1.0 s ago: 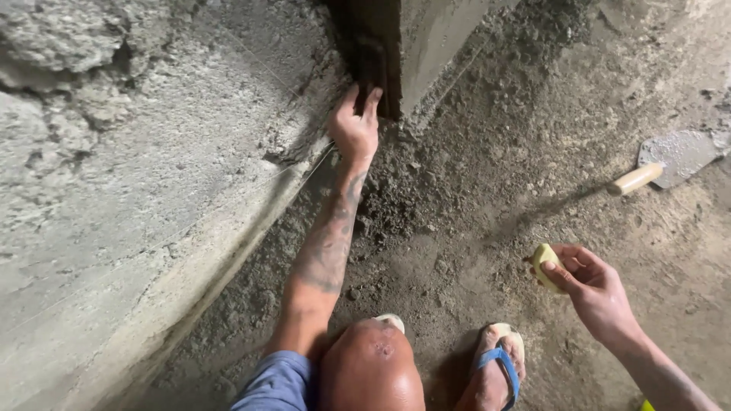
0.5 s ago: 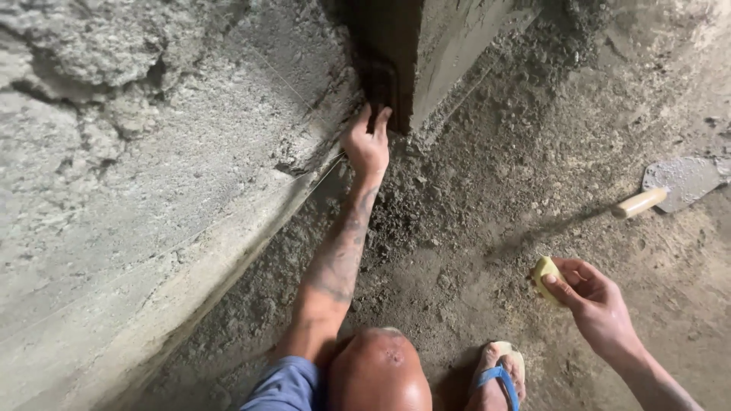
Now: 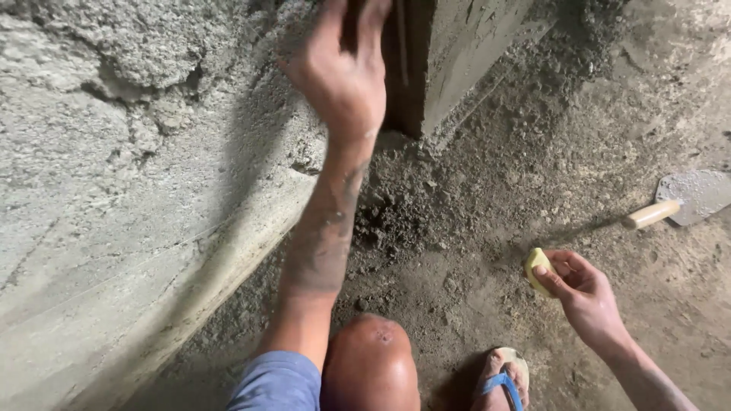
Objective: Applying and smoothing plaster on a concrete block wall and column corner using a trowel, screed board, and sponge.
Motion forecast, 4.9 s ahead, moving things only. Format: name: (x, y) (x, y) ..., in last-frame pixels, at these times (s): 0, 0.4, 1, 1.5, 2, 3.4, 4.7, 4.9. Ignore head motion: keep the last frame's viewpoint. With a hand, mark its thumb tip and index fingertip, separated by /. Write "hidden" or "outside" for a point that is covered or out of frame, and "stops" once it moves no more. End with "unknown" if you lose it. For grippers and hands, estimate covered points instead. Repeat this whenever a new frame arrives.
dark rectangular plastering float: (386, 32) (392, 90) (387, 82) (387, 20) (372, 38) (393, 57) (397, 68) (397, 88)
left hand: (375, 6)/outside (396, 108)/(386, 101) (395, 102)/(376, 93) outside (374, 52)/(349, 40) (410, 81)/(388, 71) (403, 89)/(381, 78) (405, 113)/(385, 105)

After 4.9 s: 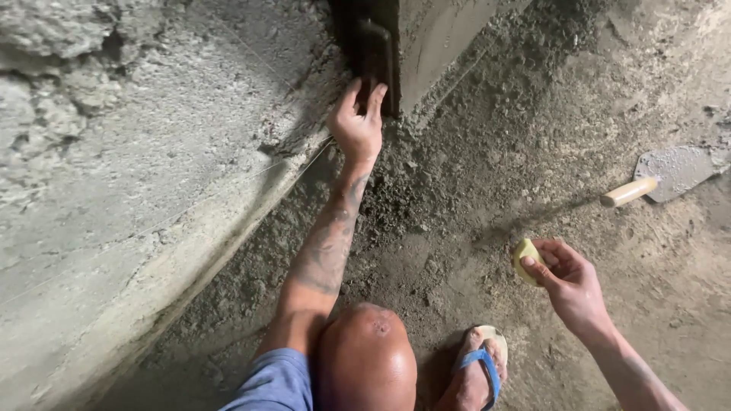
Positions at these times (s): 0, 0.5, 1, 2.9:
dark rectangular plastering float: (375, 60) (374, 46) outside hidden
left hand: (383, 88)/(362, 79) (384, 82)/(369, 75) outside unknown

